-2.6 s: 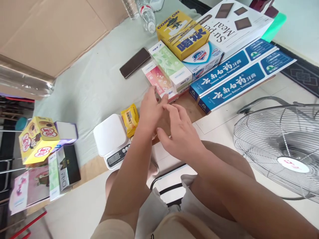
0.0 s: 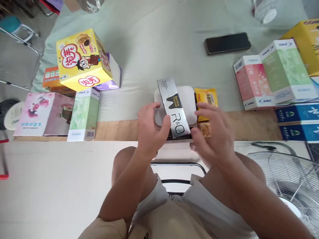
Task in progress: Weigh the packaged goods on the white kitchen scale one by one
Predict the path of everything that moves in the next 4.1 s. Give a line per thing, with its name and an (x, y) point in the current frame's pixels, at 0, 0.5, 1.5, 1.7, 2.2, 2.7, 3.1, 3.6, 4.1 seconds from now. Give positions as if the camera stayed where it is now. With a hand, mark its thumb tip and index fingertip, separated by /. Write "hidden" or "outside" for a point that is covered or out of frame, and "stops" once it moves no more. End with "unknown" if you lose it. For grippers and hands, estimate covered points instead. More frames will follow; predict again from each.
black and silver R&O box: (173, 108) (173, 104) (265, 68) (263, 68) (268, 70) stops
left hand: (166, 115)/(161, 106) (172, 114)/(171, 108) (269, 69)/(260, 74) (271, 70)/(269, 81) (270, 73)/(263, 76) (257, 70)/(259, 77) (153, 89)/(153, 99) (83, 104)/(88, 107) (16, 134)/(32, 155)
right hand: (191, 128)/(189, 116) (176, 130)/(169, 122) (246, 107)/(247, 97) (237, 112)/(241, 102) (241, 112)/(245, 102) (264, 112)/(257, 98) (224, 121)/(221, 114) (128, 120)/(118, 117) (82, 138)/(73, 129)

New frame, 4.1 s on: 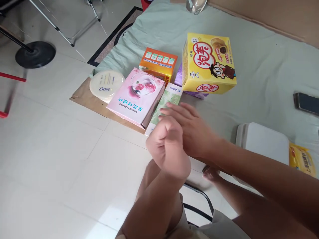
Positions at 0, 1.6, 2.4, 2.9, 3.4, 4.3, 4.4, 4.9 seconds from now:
yellow cream puff box: (209, 64) (209, 64) (257, 115) outside outside outside outside outside
right hand: (167, 134)/(159, 119) outside outside unknown

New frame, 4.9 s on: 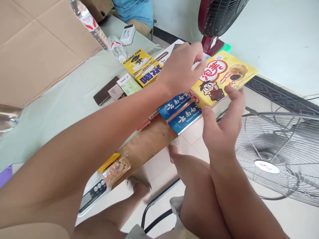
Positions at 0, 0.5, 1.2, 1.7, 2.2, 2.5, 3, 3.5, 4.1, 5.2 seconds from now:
yellow cream puff box: (222, 78) (199, 95) (199, 95) (199, 95) (199, 95) (199, 95) (199, 95) (199, 95) (199, 95) hidden
purple tissue pack: (7, 174) (7, 174) (7, 174) (32, 179) (41, 195) (49, 192) (67, 176) (96, 174) (142, 180) hidden
right hand: (205, 111)/(219, 86) (126, 177)/(145, 186) (27, 212)/(5, 204) (39, 195)/(17, 178) (57, 210)/(10, 193) (75, 203)/(45, 187) (90, 193)/(71, 174) (105, 191)/(98, 155) (152, 169)/(145, 154) unknown

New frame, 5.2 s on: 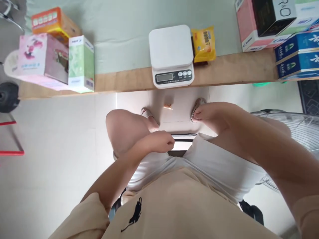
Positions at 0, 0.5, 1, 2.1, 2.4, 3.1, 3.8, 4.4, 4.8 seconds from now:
clear-wrapped snack bar: (168, 106) (168, 106) (168, 106) (172, 103) (173, 99) (187, 68) (168, 27) (227, 4) (203, 66)
left hand: (167, 146)/(166, 154) (152, 156)/(157, 164) (167, 140)/(170, 144) (175, 112)/(173, 109) unknown

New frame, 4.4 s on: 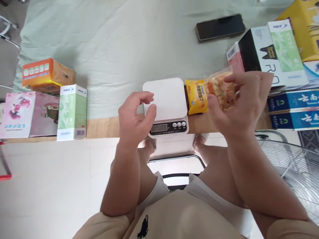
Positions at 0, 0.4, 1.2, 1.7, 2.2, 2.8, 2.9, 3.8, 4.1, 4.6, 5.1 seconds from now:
clear-wrapped snack bar: (221, 90) (200, 124) stops
light green toothpaste box: (72, 112) (72, 112) (72, 112) (78, 118) (143, 90) (155, 99) (155, 99) (250, 111) (244, 111) (239, 111) (240, 109)
left hand: (153, 106)/(156, 99) (158, 100)/(162, 99) (51, 148)/(34, 169) (56, 147)/(47, 166) (105, 115)/(102, 113) (123, 101)/(122, 97) (128, 100)/(126, 95) (250, 142)/(242, 112) (244, 141)/(228, 108) (241, 148)/(226, 117) (229, 149)/(223, 127)
right hand: (206, 100)/(211, 87) (201, 129)/(199, 131) (83, 101)/(78, 97) (75, 100)/(76, 99) (167, 105)/(162, 87) (190, 108)/(195, 90) (185, 110)/(189, 91) (270, 125)/(285, 102) (264, 123)/(272, 103) (252, 122)/(239, 106) (229, 123)/(228, 107)

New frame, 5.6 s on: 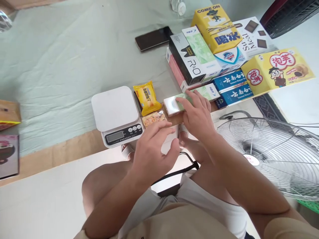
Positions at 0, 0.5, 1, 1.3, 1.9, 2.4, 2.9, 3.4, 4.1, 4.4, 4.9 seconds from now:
light green toothpaste box: (191, 99) (202, 99) stops
orange soap multipack: (9, 114) (9, 114) (9, 114) (9, 114) (33, 109) (39, 91) (113, 105) (114, 108) (139, 85) (156, 60) (162, 70)
left hand: (174, 137)/(177, 133) (83, 118)/(86, 118) outside/(8, 141) outside outside/(6, 130) outside (40, 139)/(67, 118) (84, 129)/(56, 100) (137, 109)/(111, 61) (158, 53)/(140, 43) (160, 80)/(148, 57)
right hand: (188, 110)/(176, 100) (170, 118)/(159, 106) (56, 145)/(32, 142) outside (18, 125)/outside (27, 123)/outside (112, 124)/(96, 96) (114, 123)/(92, 90) (157, 94)/(139, 56) (197, 58)/(195, 42) (197, 55)/(198, 43)

